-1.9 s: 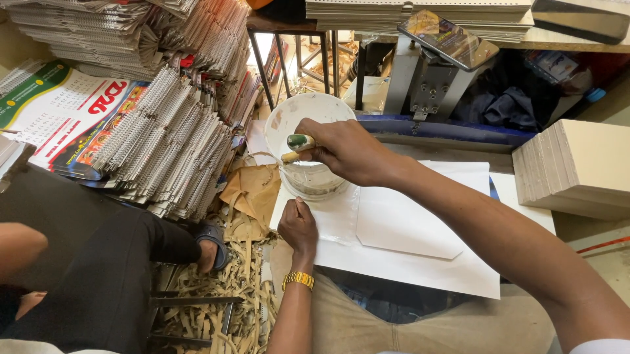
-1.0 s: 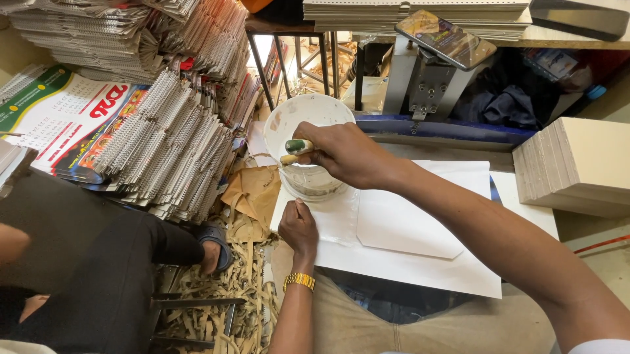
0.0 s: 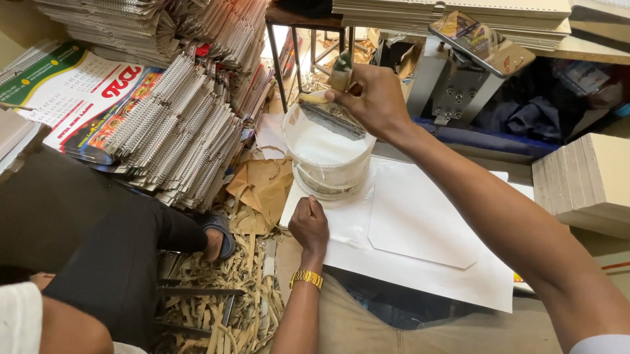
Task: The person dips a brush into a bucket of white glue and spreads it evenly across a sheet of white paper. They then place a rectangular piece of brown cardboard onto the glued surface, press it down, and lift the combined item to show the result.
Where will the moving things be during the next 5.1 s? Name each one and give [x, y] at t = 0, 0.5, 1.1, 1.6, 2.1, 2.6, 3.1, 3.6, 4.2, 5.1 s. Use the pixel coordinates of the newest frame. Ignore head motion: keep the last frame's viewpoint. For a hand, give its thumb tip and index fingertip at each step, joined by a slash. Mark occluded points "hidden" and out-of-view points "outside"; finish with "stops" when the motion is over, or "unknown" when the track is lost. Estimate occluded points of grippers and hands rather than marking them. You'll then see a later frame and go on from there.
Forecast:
wide paintbrush with green-tipped wooden handle: [335, 98] [336, 120] [340, 120] [343, 119] [342, 121] [331, 120] [324, 120] [327, 123] [333, 123] [342, 103]
right hand: [326, 94]/[333, 88] [331, 105]/[337, 100] [335, 107]/[341, 105] [337, 106]/[346, 102] [335, 106]/[343, 98] [326, 108]/[332, 101] [318, 115]/[328, 107] [323, 118]/[330, 108] [336, 119]/[334, 109] [343, 76]/[346, 80]

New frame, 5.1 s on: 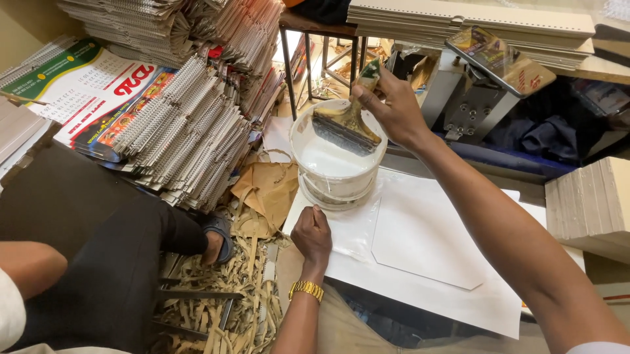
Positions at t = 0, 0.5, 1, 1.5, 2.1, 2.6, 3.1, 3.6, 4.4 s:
wide paintbrush with green-tipped wooden handle: [352, 114] [343, 124] stops
right hand: [354, 88]/[357, 92] [342, 96]/[346, 100] [342, 100]/[347, 105] [338, 106]/[345, 108] [338, 104]/[348, 111] [341, 103]/[347, 105] stops

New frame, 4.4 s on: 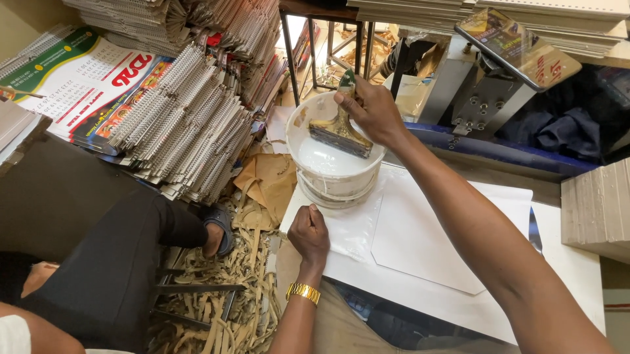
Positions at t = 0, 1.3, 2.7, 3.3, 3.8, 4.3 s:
wide paintbrush with green-tipped wooden handle: [343, 121] [337, 110] [387, 125] [408, 135] [452, 198] [432, 211]
left hand: [309, 206]/[317, 220] [309, 206]/[315, 220] [311, 204]/[315, 217] [310, 205]/[315, 217] [317, 205]/[323, 212] [378, 248]/[366, 236]
right hand: [339, 94]/[344, 95] [325, 86]/[331, 86] [422, 76]/[419, 83] [455, 92]/[454, 97] [510, 169]/[497, 165] [429, 215]/[433, 195]

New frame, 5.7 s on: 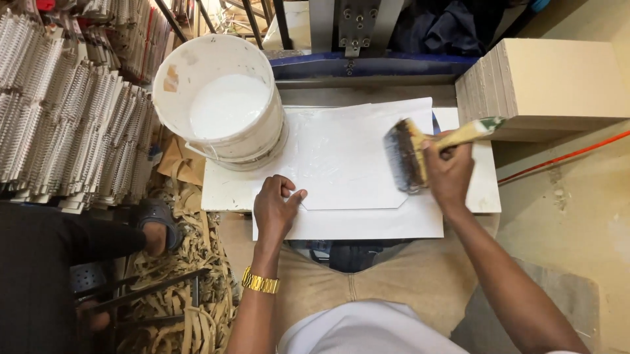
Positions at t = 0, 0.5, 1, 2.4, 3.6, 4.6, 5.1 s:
wide paintbrush with green-tipped wooden handle: [427, 148] [357, 235] [345, 222] [435, 171] [438, 127] [467, 162] [427, 123]
left hand: [304, 193]/[292, 191] [296, 190]/[294, 190] [252, 170]/[267, 175] [246, 168]/[264, 175] [250, 168]/[264, 180] stops
right hand: [425, 143]/[440, 138] [353, 245]/[343, 241] [344, 232]/[334, 227] [443, 163]/[456, 162] [441, 120]/[453, 117] [475, 156]/[488, 152] [423, 119]/[431, 112]

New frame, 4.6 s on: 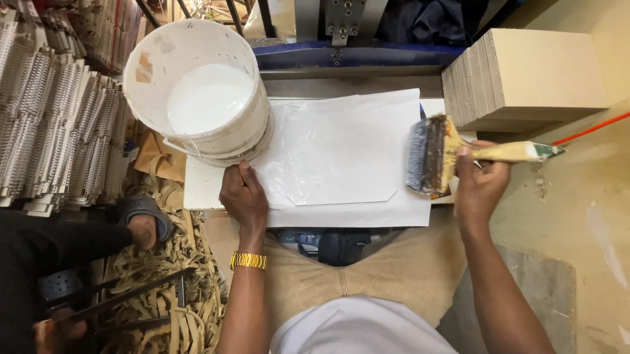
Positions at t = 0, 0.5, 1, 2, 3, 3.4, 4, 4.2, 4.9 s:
wide paintbrush with green-tipped wooden handle: [458, 153] [418, 115] [333, 99] [327, 114] [331, 92] [328, 115] [335, 113] [374, 96] [408, 130]
right hand: [467, 147]/[479, 144] [415, 110]/[423, 103] [329, 94]/[332, 82] [322, 108]/[327, 98] [327, 86]/[334, 76] [324, 108]/[326, 97] [332, 105]/[334, 93] [371, 87]/[378, 79] [410, 122]/[422, 117]

